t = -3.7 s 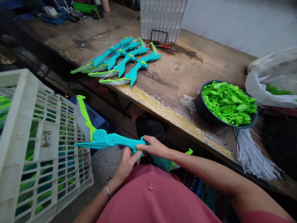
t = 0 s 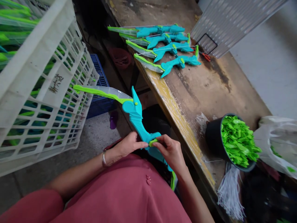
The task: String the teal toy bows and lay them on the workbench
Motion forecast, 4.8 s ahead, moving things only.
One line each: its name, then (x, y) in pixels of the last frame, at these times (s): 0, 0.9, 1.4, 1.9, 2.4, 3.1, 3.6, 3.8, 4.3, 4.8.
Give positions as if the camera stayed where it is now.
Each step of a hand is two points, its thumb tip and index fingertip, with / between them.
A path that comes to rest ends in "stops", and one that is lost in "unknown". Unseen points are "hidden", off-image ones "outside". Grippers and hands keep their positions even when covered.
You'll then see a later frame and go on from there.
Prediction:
teal and green toy bow: (148, 139) (148, 141) (147, 141) (144, 139) (145, 140) (159, 153) (160, 150) (159, 152) (155, 143) (132, 112)
white bowstring: hidden hidden hidden hidden hidden (207, 158) (160, 151) (163, 151) (181, 134) (185, 129)
small green plastic cap: (153, 142) (153, 145) (151, 143) (149, 141) (144, 143) (157, 155) (158, 157) (158, 158) (154, 147) (130, 116)
left hand: (149, 145)/(150, 139) (152, 148)/(150, 141) (149, 145)/(143, 145) (145, 132)/(149, 134) (148, 130)/(147, 132) (164, 148)/(163, 143) (160, 152)/(166, 147) (160, 154)/(167, 151) (154, 141)/(160, 137) (126, 109)/(127, 101)
right hand: (153, 142)/(154, 143) (151, 145)/(152, 136) (149, 143)/(151, 138) (148, 162)/(147, 150) (220, 163)/(217, 169) (200, 161)/(198, 160) (170, 160)/(170, 163) (175, 129)/(166, 130) (239, 127)/(241, 127) unknown

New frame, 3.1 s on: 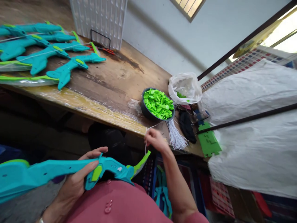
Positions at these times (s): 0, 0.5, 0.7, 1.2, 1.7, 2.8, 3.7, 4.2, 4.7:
teal and green toy bow: (97, 168) (93, 167) (92, 170) (81, 166) outside (12, 165) (42, 188) (86, 177) (64, 191)
white bowstring: (148, 131) (100, 165) (98, 165) (106, 135) (112, 125) (120, 113) hidden hidden (78, 157)
small green plastic cap: (97, 173) (94, 175) (94, 177) (81, 172) outside (11, 172) (42, 195) (87, 183) hidden
left hand: (100, 159)/(100, 155) (94, 168)/(101, 157) (94, 171)/(103, 160) (80, 165)/(85, 155) outside outside outside/(12, 162) outside unknown
right hand: (145, 137)/(144, 138) (114, 163)/(116, 165) (97, 135)/(94, 141) (135, 100)/(138, 99) unknown

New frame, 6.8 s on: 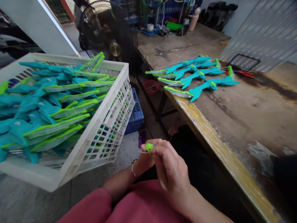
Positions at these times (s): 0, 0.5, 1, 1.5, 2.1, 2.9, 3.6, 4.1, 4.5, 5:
teal and green toy bow: (166, 172) (180, 188) (198, 191) (193, 191) (193, 195) (194, 197) (194, 197) (196, 202) (198, 206) outside
white bowstring: (144, 152) (212, 181) (187, 153) (170, 140) (168, 141) (170, 147) (172, 148) (171, 150) (177, 156) (178, 162)
small green plastic cap: hidden hidden hidden (204, 201) (202, 207) (203, 209) (204, 209) (205, 212) (207, 218) outside
right hand: (156, 154)/(149, 152) (160, 144)/(154, 143) (193, 128)/(191, 132) (170, 141)/(172, 143) (170, 141)/(168, 145) (172, 143)/(168, 142) (178, 145)/(175, 146) (175, 147)/(173, 150) (187, 158)/(186, 163) (191, 166)/(189, 174)

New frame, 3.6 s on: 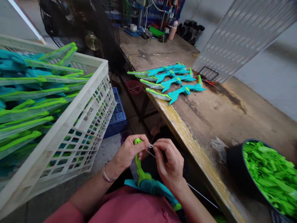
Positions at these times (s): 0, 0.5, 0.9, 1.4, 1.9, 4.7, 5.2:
teal and green toy bow: (170, 197) (171, 199) (172, 201) (173, 207) (191, 193) (192, 98) (192, 98)
white bowstring: (151, 151) (150, 153) (155, 157) (155, 160) (183, 157) hidden hidden
small green plastic cap: (177, 207) (178, 210) (179, 216) outside (207, 219) hidden hidden
left hand: (152, 142)/(146, 150) (152, 143)/(146, 151) (155, 147)/(147, 154) (154, 153)/(147, 159) (146, 113)/(142, 120) unknown
right hand: (156, 148)/(153, 149) (153, 149)/(151, 152) (164, 159)/(163, 164) (166, 167)/(165, 176) (159, 192)/(146, 179) unknown

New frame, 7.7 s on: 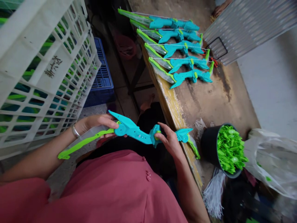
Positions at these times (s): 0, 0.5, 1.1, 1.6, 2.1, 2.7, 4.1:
teal and green toy bow: (155, 136) (155, 136) (149, 126) (157, 134) (153, 144) (150, 146) (156, 143)
small green plastic cap: (157, 136) (157, 136) (152, 131) hidden hidden hidden hidden
left hand: (118, 128)/(122, 135) (120, 128)/(123, 134) (151, 136)/(151, 129) (160, 142)/(158, 138) (158, 137)/(157, 134) (154, 140)/(156, 137) (158, 148)/(160, 136)
right hand: (155, 132)/(156, 124) (154, 132)/(157, 128) (154, 128)/(159, 124) (160, 137)/(164, 134) (187, 174)/(178, 163) (223, 142)/(229, 149) (159, 151)/(158, 149)

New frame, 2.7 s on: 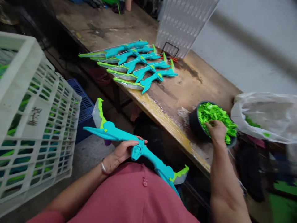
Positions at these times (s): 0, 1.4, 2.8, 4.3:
teal and green toy bow: (138, 149) (143, 144) (140, 148) (144, 145)
left hand: (139, 142)/(142, 139) (145, 147)/(145, 136) (142, 145)/(142, 143) (143, 140)/(140, 142)
right hand: (206, 119)/(212, 123) (147, 150)/(144, 148) (140, 161)/(143, 147) (215, 156)/(215, 157)

